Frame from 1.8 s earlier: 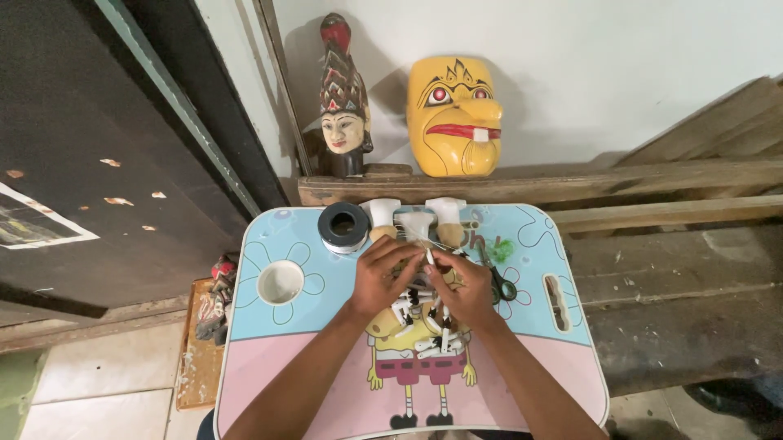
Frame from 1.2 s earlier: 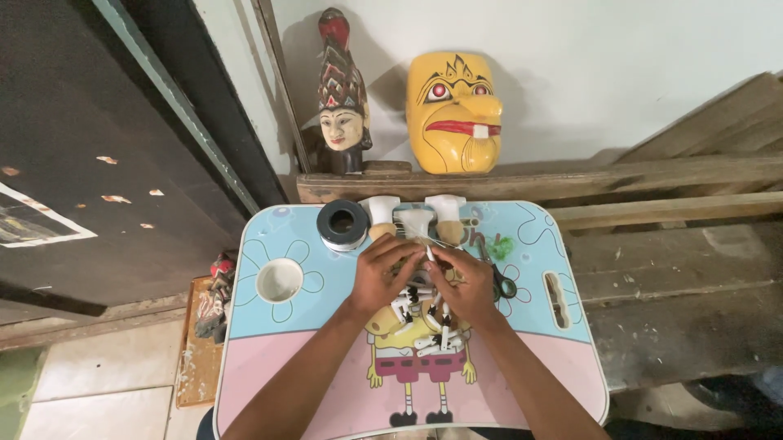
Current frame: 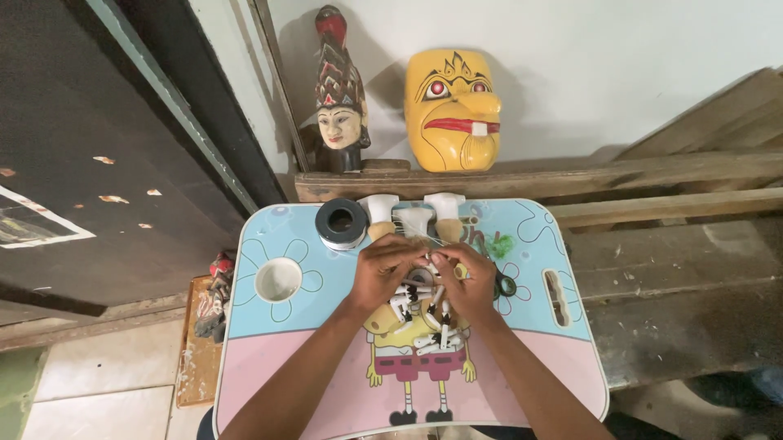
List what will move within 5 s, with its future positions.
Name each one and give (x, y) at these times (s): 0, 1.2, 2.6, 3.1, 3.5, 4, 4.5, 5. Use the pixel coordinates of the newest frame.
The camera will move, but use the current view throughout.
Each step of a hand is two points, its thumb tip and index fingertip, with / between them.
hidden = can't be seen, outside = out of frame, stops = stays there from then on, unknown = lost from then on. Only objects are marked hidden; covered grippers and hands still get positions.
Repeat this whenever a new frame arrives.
left hand: (424, 258)/(427, 249) (429, 257)/(432, 253) (426, 256)/(421, 254) (434, 262)/(430, 259) (430, 257)/(426, 255) (414, 245)/(412, 245) (413, 245)/(409, 244) (421, 250)/(417, 247)
right hand: (432, 255)/(430, 252) (447, 251)/(441, 252) (442, 250)/(436, 254) (449, 252)/(445, 252) (445, 253)/(437, 259) (432, 262)/(438, 250) (441, 252)/(443, 251) (469, 248)/(465, 247)

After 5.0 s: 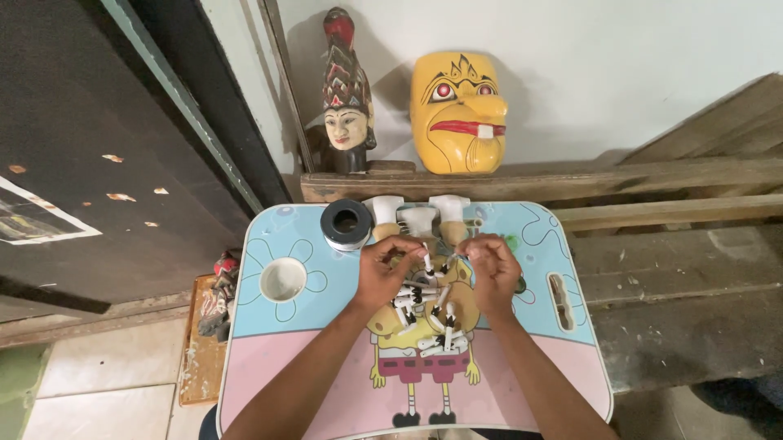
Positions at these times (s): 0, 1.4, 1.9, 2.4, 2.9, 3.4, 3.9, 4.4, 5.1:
right hand: (473, 250)/(469, 249) (441, 256)/(446, 249) (442, 252)/(441, 248) (445, 254)/(445, 252) (445, 249)/(445, 246) (442, 253)/(442, 248) (443, 255)/(443, 248) (449, 249)/(447, 243) (466, 247)/(459, 232)

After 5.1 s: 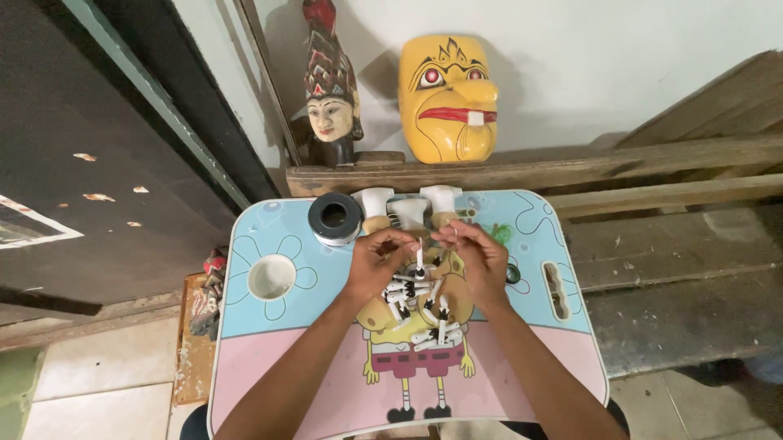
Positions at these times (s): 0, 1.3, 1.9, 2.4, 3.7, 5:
right hand: (457, 239)/(450, 224) (438, 247)/(440, 241) (453, 239)/(455, 234) (429, 255)/(426, 250) (445, 242)/(441, 240) (439, 244)/(434, 242)

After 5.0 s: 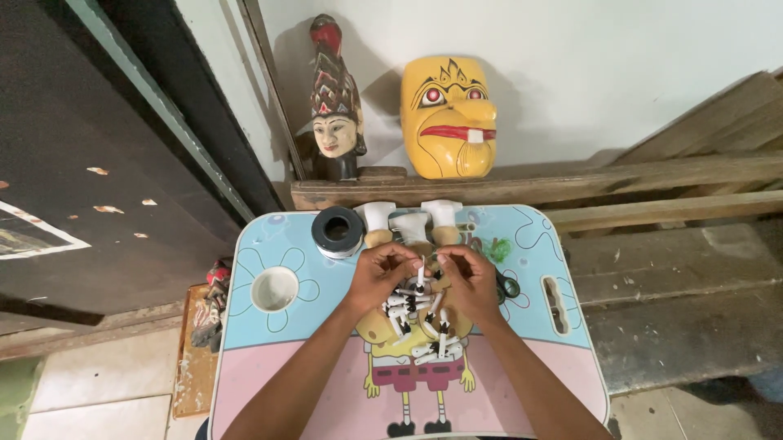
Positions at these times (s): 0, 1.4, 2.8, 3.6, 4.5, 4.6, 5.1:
right hand: (440, 257)/(436, 255) (433, 265)/(430, 261) (435, 263)/(431, 262) (450, 260)/(461, 257) (432, 273)/(436, 255) (431, 273)/(438, 253) (432, 274)/(442, 260)

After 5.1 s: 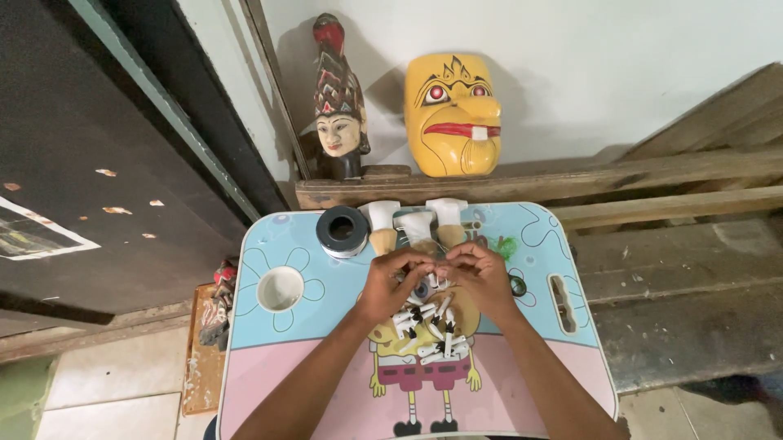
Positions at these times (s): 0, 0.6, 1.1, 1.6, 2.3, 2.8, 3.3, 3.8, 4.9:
thin pale string: (439, 248) (443, 252) (443, 252) (442, 249) (440, 249) (439, 252) (432, 255) (428, 260) (434, 257)
left hand: (432, 264)/(438, 258) (433, 276)/(441, 263) (436, 283)/(444, 276) (434, 268)/(438, 263) (435, 270)/(436, 250) (430, 266)/(433, 254) (420, 252)/(428, 251) (436, 276)/(433, 249) (432, 258)/(433, 259)
right hand: (437, 273)/(447, 259) (438, 282)/(455, 267) (436, 289)/(454, 270) (437, 285)/(437, 276) (442, 267)/(437, 266) (444, 260)/(441, 260) (448, 259)/(443, 257) (438, 275)/(436, 266) (442, 259)/(437, 258)

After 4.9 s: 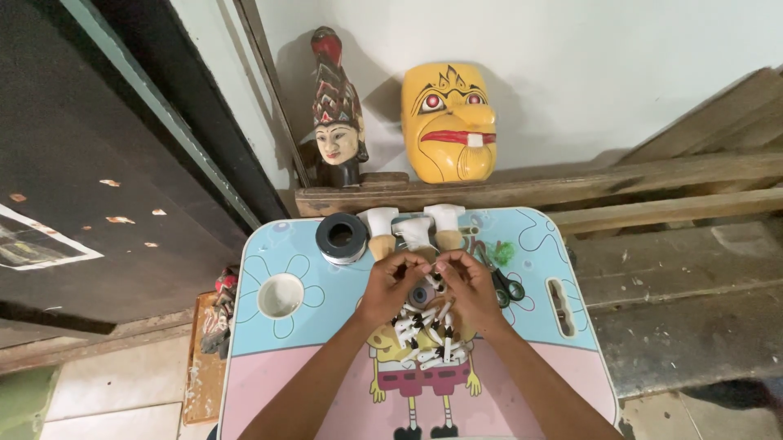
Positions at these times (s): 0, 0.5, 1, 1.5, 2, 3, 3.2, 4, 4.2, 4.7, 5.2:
left hand: (430, 262)/(431, 264) (422, 258)/(426, 260) (427, 262)/(428, 263) (440, 274)/(437, 256) (426, 264)/(427, 259) (418, 258)/(419, 263) (423, 260)/(424, 264) (430, 266)/(432, 268) (428, 265)/(435, 264) (425, 263)/(431, 265) (411, 257)/(417, 259)

